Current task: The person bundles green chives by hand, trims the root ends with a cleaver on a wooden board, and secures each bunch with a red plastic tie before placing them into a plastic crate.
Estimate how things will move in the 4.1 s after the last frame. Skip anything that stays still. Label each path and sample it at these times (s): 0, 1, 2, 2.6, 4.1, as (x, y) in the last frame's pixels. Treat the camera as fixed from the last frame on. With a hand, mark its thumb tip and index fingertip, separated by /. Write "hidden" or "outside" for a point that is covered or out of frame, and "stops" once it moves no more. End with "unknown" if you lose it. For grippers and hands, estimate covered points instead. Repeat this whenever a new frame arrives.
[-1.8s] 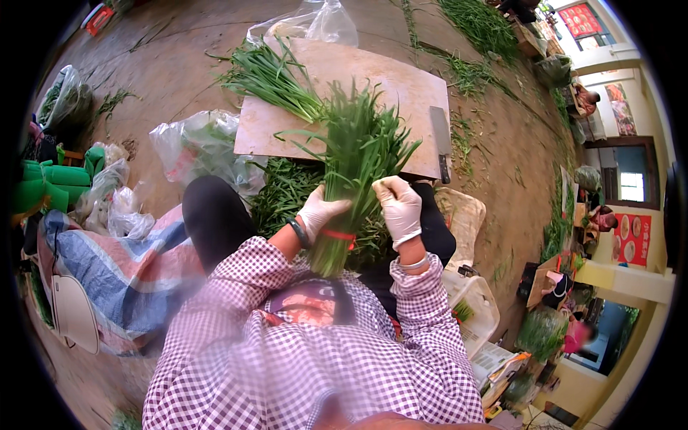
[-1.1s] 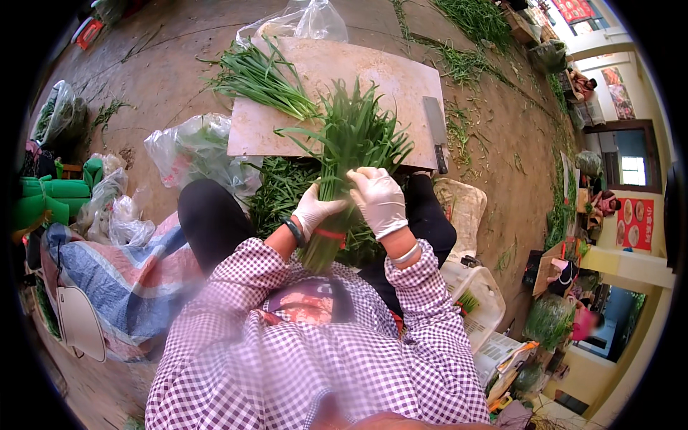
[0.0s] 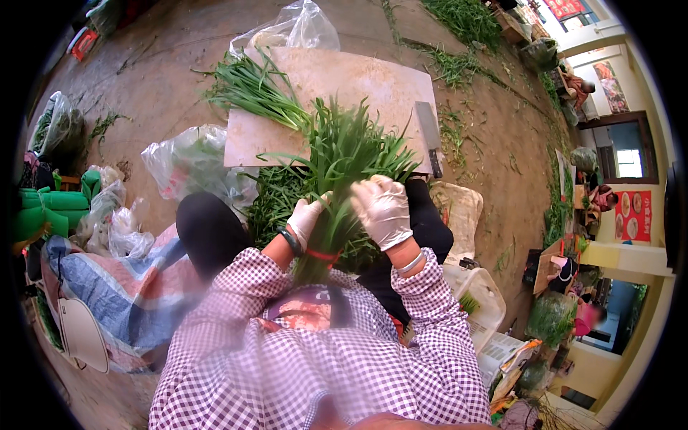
large chive bunch with red tie: (340, 185) (347, 188) (343, 184) (336, 185) (370, 202)
left hand: (329, 193)/(332, 198) (339, 203)/(339, 195) (334, 199)/(343, 198) (327, 196)/(337, 197) (337, 168)/(345, 180)
right hand: (354, 201)/(356, 185) (380, 170)/(384, 166) (352, 201)/(359, 199) (348, 205)/(352, 197) (363, 245)/(369, 229)

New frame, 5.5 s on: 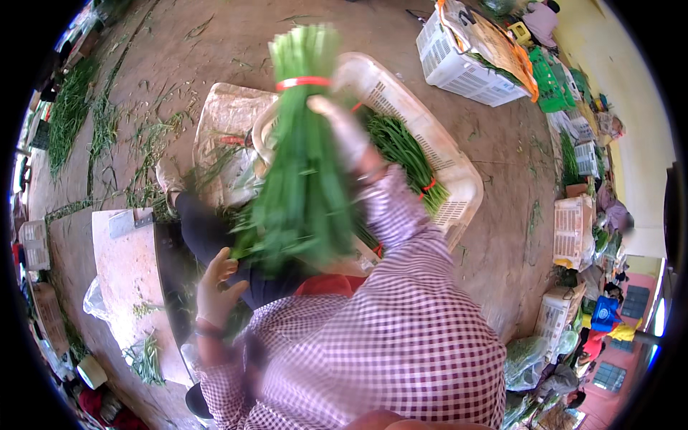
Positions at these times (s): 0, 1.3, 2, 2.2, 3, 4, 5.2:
large chive bunch with red tie: (301, 161) (327, 158) hidden hidden hidden hidden hidden
left hand: (240, 283)/(223, 251) (199, 364)/(187, 359) outside outside outside outside outside
right hand: (311, 103)/(295, 101) (288, 161)/(291, 146) (218, 186)/(210, 169) (211, 187)/(203, 171) (210, 150)/(199, 134) (162, 258)/(151, 250) (163, 354)/(136, 338)

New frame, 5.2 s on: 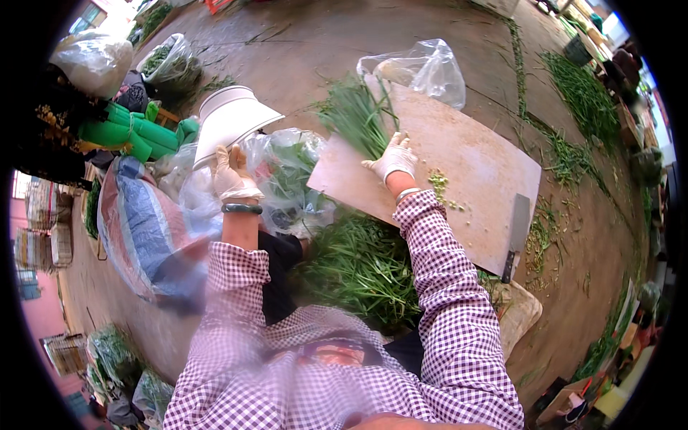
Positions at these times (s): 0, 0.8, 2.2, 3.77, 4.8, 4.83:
small loose bunch of chives: (360, 120) (351, 117) outside (436, 415) (425, 429) (425, 429)
cream sun visor hat: (231, 121) (190, 122) (311, 126) (278, 108) (301, 122) (302, 121)
left hand: (219, 147)/(219, 147) (207, 145)/(209, 146) (269, 141)/(275, 134) (261, 107)/(261, 103) (273, 109)/(275, 104) (273, 108)/(274, 103)
right hand: (367, 164)/(402, 133) (382, 154)/(390, 146) (447, 417)/(445, 418) (428, 400)/(425, 397) (429, 391)/(422, 387) (429, 392)/(422, 388)

